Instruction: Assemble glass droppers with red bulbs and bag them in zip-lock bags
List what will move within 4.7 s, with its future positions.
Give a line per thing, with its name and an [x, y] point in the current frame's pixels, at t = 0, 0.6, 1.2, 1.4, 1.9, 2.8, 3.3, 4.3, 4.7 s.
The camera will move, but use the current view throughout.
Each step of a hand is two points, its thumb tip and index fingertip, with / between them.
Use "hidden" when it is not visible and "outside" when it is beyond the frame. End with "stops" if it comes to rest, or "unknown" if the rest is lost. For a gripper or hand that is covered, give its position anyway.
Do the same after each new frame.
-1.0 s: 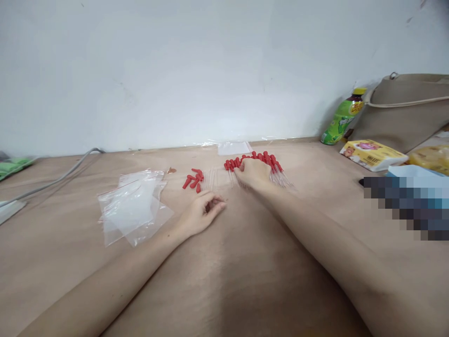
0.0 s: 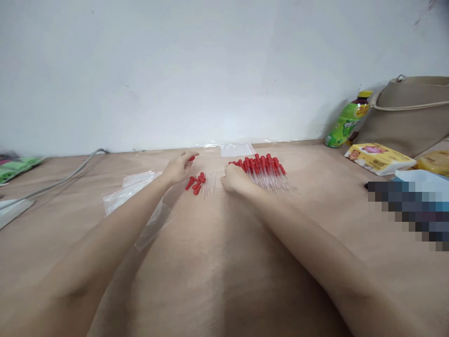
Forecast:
red rubber bulb: [192, 158] [222, 204] [224, 206] [225, 210] [223, 218] [224, 219] [243, 177] hidden hidden
clear glass dropper tube: hidden [241, 197] [237, 206] [238, 210] [239, 214] [238, 217] [252, 188] hidden hidden
left hand: [192, 165]/[199, 157] [228, 208]/[220, 203] [230, 211]/[229, 208] [228, 213]/[230, 212] [230, 219]/[232, 219] [230, 220]/[232, 220] [227, 216]/[228, 210] [215, 201]/[215, 200] [203, 170]/[196, 176]

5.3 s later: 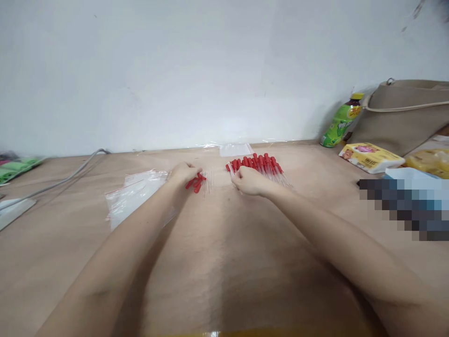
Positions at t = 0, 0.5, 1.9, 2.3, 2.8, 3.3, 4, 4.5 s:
red rubber bulb: [211, 188] [221, 202] [222, 210] [222, 212] [227, 197] [248, 167] hidden hidden
clear glass dropper tube: [232, 173] [241, 191] [236, 209] [235, 212] [238, 202] hidden hidden hidden
right hand: [234, 179]/[236, 185] [252, 194]/[245, 193] [242, 210]/[235, 209] [239, 212]/[232, 214] [243, 203]/[243, 208] [244, 165]/[247, 170] [222, 175]/[224, 177] [249, 189]/[247, 190]

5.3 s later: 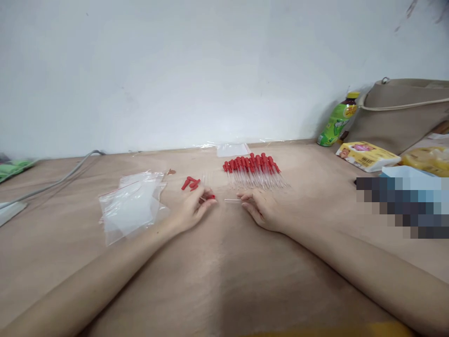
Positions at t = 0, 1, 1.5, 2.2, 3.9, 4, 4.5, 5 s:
red rubber bulb: [210, 198] [220, 213] [218, 216] [221, 213] hidden hidden hidden hidden
clear glass dropper tube: [235, 200] [233, 211] [233, 213] [233, 212] hidden hidden hidden hidden
clear glass dropper tube: hidden hidden hidden hidden hidden [225, 173] [237, 198] [236, 196]
left hand: [213, 199]/[213, 196] [221, 213]/[225, 211] [223, 218]/[226, 216] [224, 216]/[229, 213] [225, 214]/[230, 211] [224, 214]/[230, 210] [202, 186]/[199, 189] [201, 179]/[197, 179]
right hand: [246, 205]/[243, 203] [243, 210]/[241, 214] [241, 212]/[239, 215] [235, 213]/[237, 217] unknown

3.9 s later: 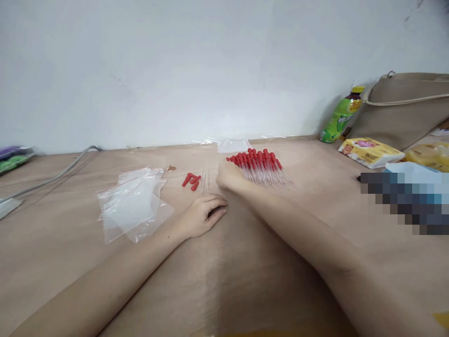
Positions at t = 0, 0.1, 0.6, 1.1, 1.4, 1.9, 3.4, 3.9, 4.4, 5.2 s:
red rubber bulb: [195, 179] [195, 179] [195, 179] [195, 175] [206, 185] [218, 201] [219, 204] [218, 202] [240, 157] hidden
clear glass dropper tube: hidden [226, 169] [238, 194] [237, 192] [237, 196] [233, 200] [234, 203] [232, 202] hidden hidden
left hand: [226, 210]/[231, 207] [225, 211]/[231, 207] [202, 182]/[199, 185] [201, 175]/[196, 175] [205, 184]/[207, 184] [222, 204]/[223, 202] [224, 208]/[226, 205] [223, 204]/[225, 203] [220, 203]/[222, 201] [196, 180]/[198, 178]

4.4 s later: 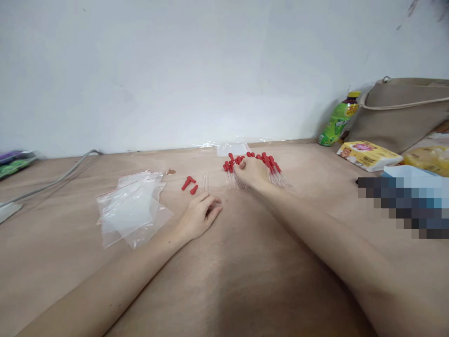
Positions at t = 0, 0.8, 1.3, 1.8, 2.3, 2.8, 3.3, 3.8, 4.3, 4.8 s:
red rubber bulb: [185, 184] [182, 183] [181, 182] [194, 178] [212, 205] [215, 203] [218, 212] [217, 217] [219, 221] [222, 215]
clear glass dropper tube: hidden [208, 184] [227, 192] [241, 191] [234, 198] [232, 202] [232, 210] [232, 214] [232, 219] [230, 214]
left hand: [219, 207]/[221, 205] [196, 184]/[197, 181] [187, 183]/[184, 176] [197, 179]/[199, 172] [217, 208]/[213, 206] [219, 206]/[219, 199] [222, 215]/[227, 213] [223, 218]/[227, 217] [224, 223]/[228, 220] [222, 220]/[228, 213]
right hand: [237, 165]/[239, 171] [209, 181]/[214, 182] [229, 200]/[231, 202] [252, 200]/[253, 203] [246, 201]/[234, 198] [241, 205]/[234, 204] [242, 206]/[234, 208] [241, 211]/[237, 212] [235, 216]/[235, 221] [232, 214]/[231, 219]

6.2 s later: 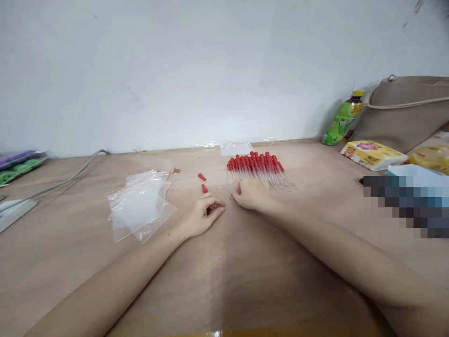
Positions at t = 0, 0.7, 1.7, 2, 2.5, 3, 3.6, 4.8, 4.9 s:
red rubber bulb: [202, 177] [202, 175] [222, 210] [222, 211] [221, 212] [220, 205] [253, 156] hidden hidden
clear glass dropper tube: [232, 196] [233, 205] [234, 209] [234, 208] [233, 212] [231, 205] hidden hidden hidden
clear glass dropper tube: hidden hidden hidden hidden hidden hidden hidden [220, 179] [231, 187]
left hand: [224, 210]/[226, 210] [204, 176]/[204, 177] [224, 212]/[227, 211] [224, 213]/[227, 213] [227, 214]/[229, 213] [222, 207]/[225, 197] [213, 197]/[213, 188] [205, 190]/[209, 189] [209, 192]/[212, 190]
right hand: [235, 193]/[239, 196] [241, 205]/[243, 206] [242, 208]/[233, 208] [247, 208]/[236, 209] [238, 211]/[234, 213] [237, 206]/[237, 209] [254, 160]/[255, 165] [227, 181]/[231, 180] [236, 186]/[236, 187]

